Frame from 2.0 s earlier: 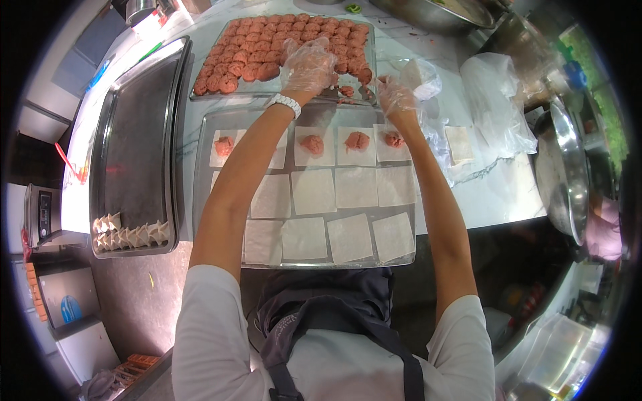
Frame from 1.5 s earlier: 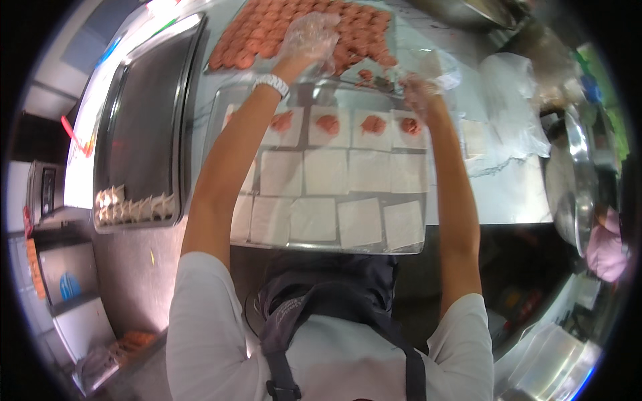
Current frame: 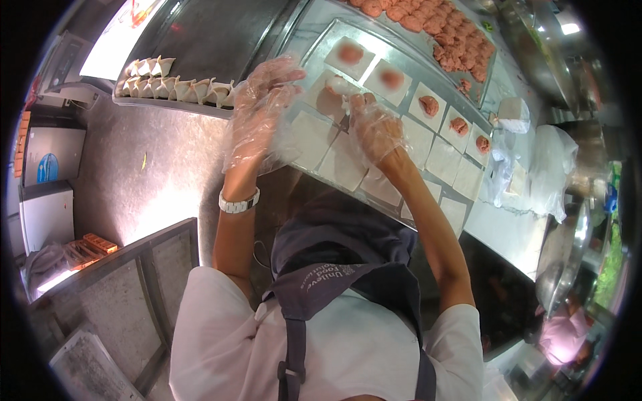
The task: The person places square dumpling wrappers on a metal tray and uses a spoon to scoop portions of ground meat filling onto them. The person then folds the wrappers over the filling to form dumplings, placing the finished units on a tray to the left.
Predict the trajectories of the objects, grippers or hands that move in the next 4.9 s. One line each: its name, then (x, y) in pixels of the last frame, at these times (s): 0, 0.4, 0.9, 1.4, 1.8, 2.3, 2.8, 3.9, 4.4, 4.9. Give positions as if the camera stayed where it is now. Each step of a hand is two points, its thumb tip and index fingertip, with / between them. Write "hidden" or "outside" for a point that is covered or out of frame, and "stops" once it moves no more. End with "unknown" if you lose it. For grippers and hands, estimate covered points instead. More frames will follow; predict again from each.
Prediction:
small metal spoon: (345, 91) (341, 96) (342, 92) (342, 92) (341, 93) (341, 92) (341, 89) (469, 67) (459, 72) (478, 81)
left hand: (292, 88)/(294, 63) (298, 96)/(294, 66) (310, 104)/(302, 74) (319, 109)/(312, 86) (324, 110)/(302, 80) (322, 109)/(303, 79) (322, 108)/(305, 81) (442, 54)/(451, 28) (444, 66)/(444, 49) (454, 76)/(462, 62)
right hand: (354, 113)/(354, 105) (351, 115)/(353, 108) (355, 115)/(356, 108) (355, 109)/(358, 106) (356, 115)/(358, 109) (355, 116)/(355, 105) (356, 111)/(362, 107) (471, 87)/(475, 73) (464, 89)/(465, 79) (487, 93)/(487, 87)

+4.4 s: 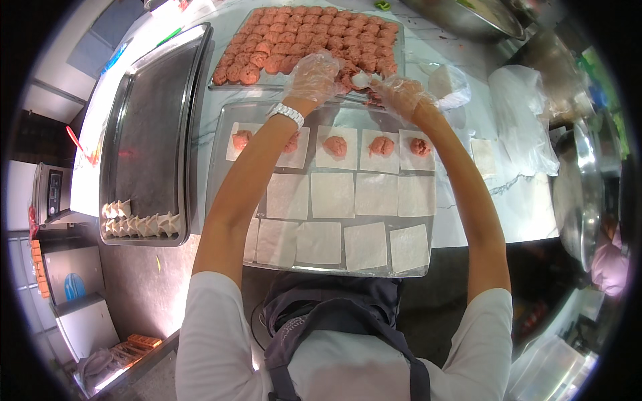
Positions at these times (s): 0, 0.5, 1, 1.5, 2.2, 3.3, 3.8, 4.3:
small metal spoon: (366, 81) (393, 75) (383, 80) (390, 82) (390, 81) (399, 80) (394, 84) (390, 78)
left hand: (346, 86)/(337, 68) (359, 90)/(360, 70) (363, 84)/(365, 73) (376, 87)/(384, 61) (378, 83)/(385, 52) (365, 89)/(368, 67) (383, 80)/(372, 64) (372, 79)/(365, 70)
right hand: (380, 96)/(377, 84) (408, 82)/(406, 75) (389, 91)/(391, 88) (403, 80)/(397, 81) (396, 82)/(391, 78) (409, 82)/(401, 79) (405, 85)/(400, 84) (405, 82)/(395, 82)

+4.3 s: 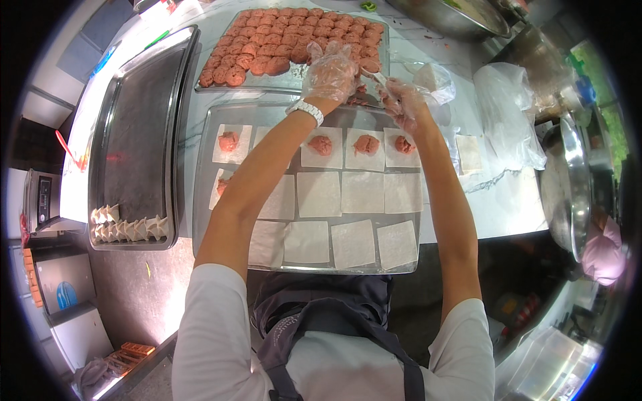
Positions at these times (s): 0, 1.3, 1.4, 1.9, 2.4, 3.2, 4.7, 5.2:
small metal spoon: (374, 77) (398, 75) (399, 75) (397, 80) (285, 185) (285, 187) (331, 81) (383, 76)
portion of pink ground meat: hidden (390, 64) (391, 65) (389, 68) (275, 177) (278, 184) (272, 193) (272, 193)
left hand: (356, 79)/(350, 70) (338, 76)/(336, 59) (338, 72)/(333, 59) (314, 49)/(321, 43) (187, 163)/(188, 145) (248, 226)/(252, 210) (315, 85)/(311, 54) (326, 79)/(326, 57)
right hand: (389, 81)/(379, 82) (410, 84)/(404, 85) (411, 84)/(405, 85) (410, 87)/(402, 91) (305, 198)/(296, 183) (304, 209)/(302, 198) (351, 94)/(341, 84) (392, 86)/(387, 74)

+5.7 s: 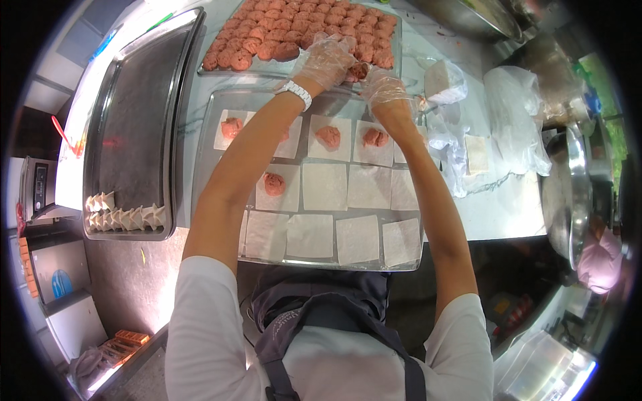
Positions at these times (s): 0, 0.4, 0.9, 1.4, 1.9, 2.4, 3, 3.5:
small metal spoon: (365, 77) (371, 76) (379, 74) (381, 73) (378, 75) (384, 69) (388, 74) (370, 73)
portion of pink ground meat: hidden hidden hidden hidden hidden hidden (380, 72) (360, 71)
left hand: (348, 75)/(345, 65) (356, 68)/(356, 62) (352, 79)/(365, 49) (361, 83)/(380, 53) (359, 78)/(380, 50) (344, 81)/(355, 49) (340, 67)/(340, 58) (355, 71)/(350, 56)
right hand: (372, 86)/(370, 81) (376, 78)/(369, 80) (387, 78)/(383, 84) (384, 74)/(382, 75) (383, 77)/(376, 75) (394, 74)/(386, 72) (387, 80)/(392, 80) (376, 80)/(378, 78)

